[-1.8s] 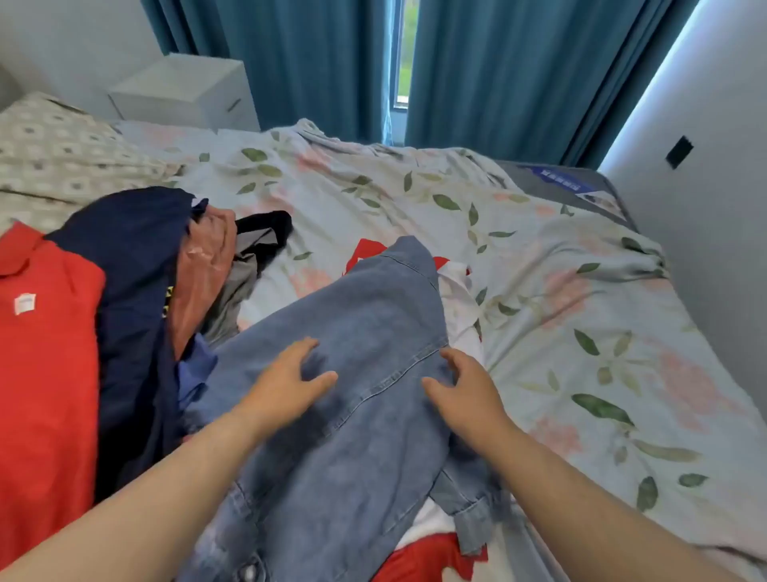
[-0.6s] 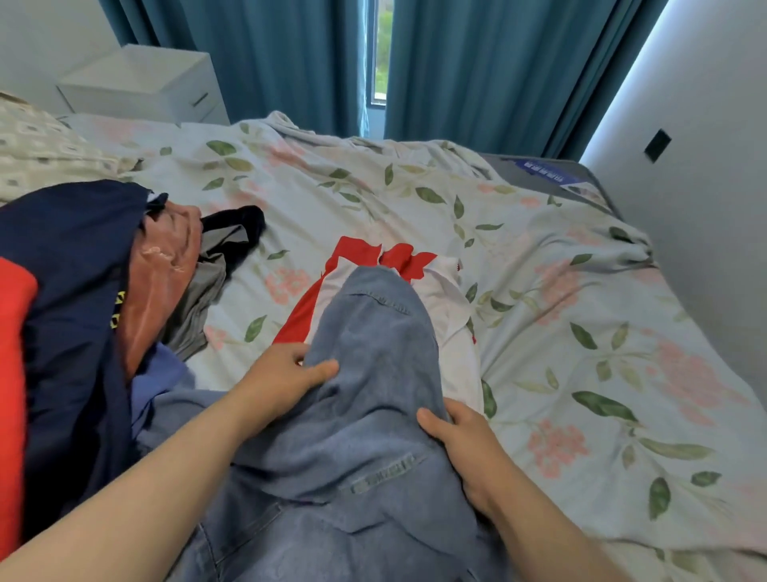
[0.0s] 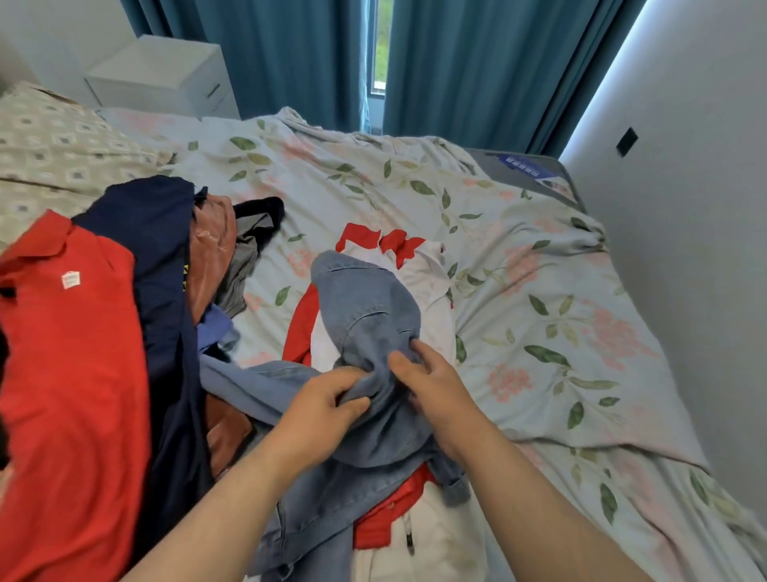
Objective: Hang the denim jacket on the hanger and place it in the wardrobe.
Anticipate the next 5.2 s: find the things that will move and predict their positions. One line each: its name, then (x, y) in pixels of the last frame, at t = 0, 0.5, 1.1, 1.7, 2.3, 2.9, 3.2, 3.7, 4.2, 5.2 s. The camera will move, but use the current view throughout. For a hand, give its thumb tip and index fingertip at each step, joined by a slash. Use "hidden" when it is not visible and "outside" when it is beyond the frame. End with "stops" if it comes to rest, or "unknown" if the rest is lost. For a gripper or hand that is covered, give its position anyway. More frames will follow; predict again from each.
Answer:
blue denim jacket: (360, 408) (389, 410) (384, 414) (451, 448) (597, 223) hidden hidden hidden hidden hidden
left hand: (365, 398)/(379, 391) (300, 449)/(292, 430) (443, 438)/(460, 427) (436, 373)/(429, 360) (553, 18)/(507, 38) unknown
right hand: (386, 352)/(387, 345) (529, 388)/(525, 369) (498, 428)/(497, 428) (577, 366)/(525, 366) outside/(652, 69) unknown

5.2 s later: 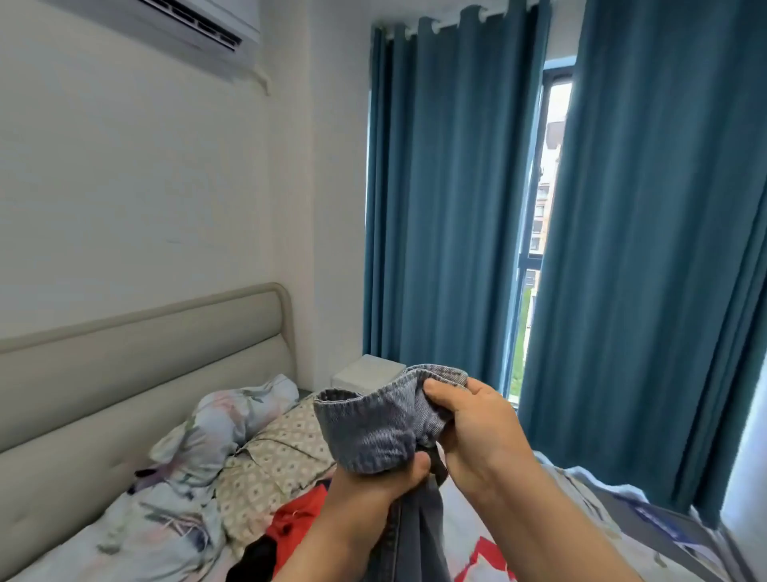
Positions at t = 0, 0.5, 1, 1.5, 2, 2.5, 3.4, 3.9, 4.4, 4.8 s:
blue denim jacket: (395, 450) outside hidden hidden hidden outside outside outside outside outside
left hand: (443, 480)/(424, 440) (214, 461)/(237, 480) unknown
right hand: (421, 389)/(415, 381) outside outside unknown

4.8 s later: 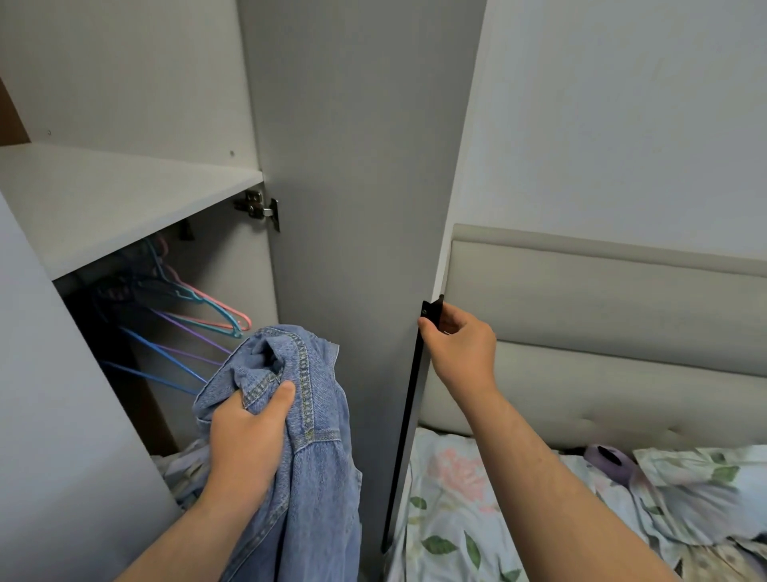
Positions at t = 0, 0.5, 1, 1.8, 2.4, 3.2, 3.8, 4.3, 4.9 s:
blue denim jacket: (300, 456) (310, 448) (272, 441) (250, 443) (247, 465) (243, 488) (249, 465) (256, 457) (254, 492)
grey wardrobe door with black handle: (357, 234) (341, 284) stops
blue wire hanger: (151, 356) (151, 356) (151, 356) (151, 356) (151, 356) (116, 343) (140, 325) (153, 318) (219, 360)
left hand: (287, 377)/(285, 366) (300, 394)/(307, 382) (263, 410)/(246, 380) (233, 440)/(212, 432) (244, 448)/(231, 434) (235, 445)/(231, 443) (250, 446)/(241, 431) (252, 458)/(245, 441) (249, 511)/(248, 477)
right hand: (421, 319)/(424, 305) (403, 347)/(408, 330) (285, 364)/(282, 360) (218, 350)/(231, 357) (197, 399)/(199, 392) (148, 413)/(174, 405) (172, 348)/(185, 368) (204, 343)/(221, 363) (295, 424)/(302, 447)

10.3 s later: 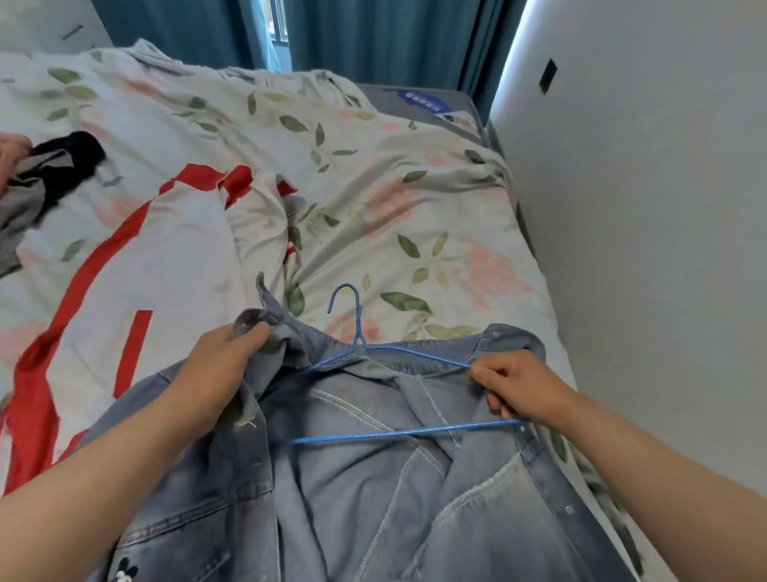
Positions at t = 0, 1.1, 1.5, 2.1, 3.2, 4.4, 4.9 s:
blue denim jacket: (360, 474) (440, 486) (371, 480) (317, 510) (334, 533) outside outside
blue wire hanger: (372, 384) (425, 377) (408, 390) (362, 351) stops
left hand: (275, 319)/(279, 339) (422, 429)/(433, 426) (384, 506)/(387, 477) (356, 439)/(357, 415) outside/(506, 561) outside outside
right hand: (473, 370)/(477, 392) (583, 401)/(591, 420) (439, 465)/(443, 452) (468, 483)/(448, 481) (518, 533)/(534, 551) outside outside

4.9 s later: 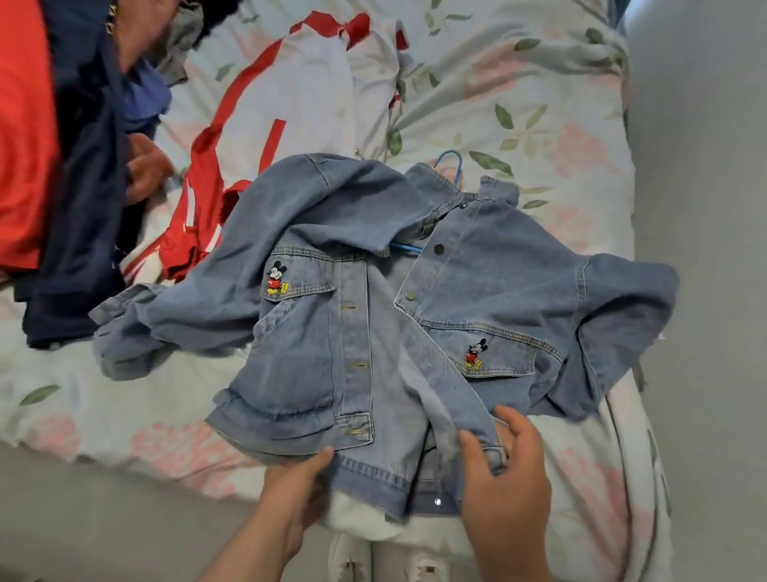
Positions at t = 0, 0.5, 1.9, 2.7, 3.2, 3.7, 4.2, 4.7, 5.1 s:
left hand: (334, 455)/(323, 463) (306, 464)/(309, 447) (348, 402)/(342, 402) (360, 426)/(359, 419) (363, 424)/(369, 423) (361, 417)/(364, 421) (359, 420)/(358, 418) (355, 415)/(359, 418) (361, 414)/(360, 409)
right hand: (456, 435)/(486, 414) (343, 467)/(348, 461) (365, 412)/(368, 416) (365, 425)/(362, 420) (366, 418)/(367, 421) (377, 427)/(377, 411) (372, 431)/(373, 414) (367, 433)/(368, 414) (366, 414)/(366, 412)

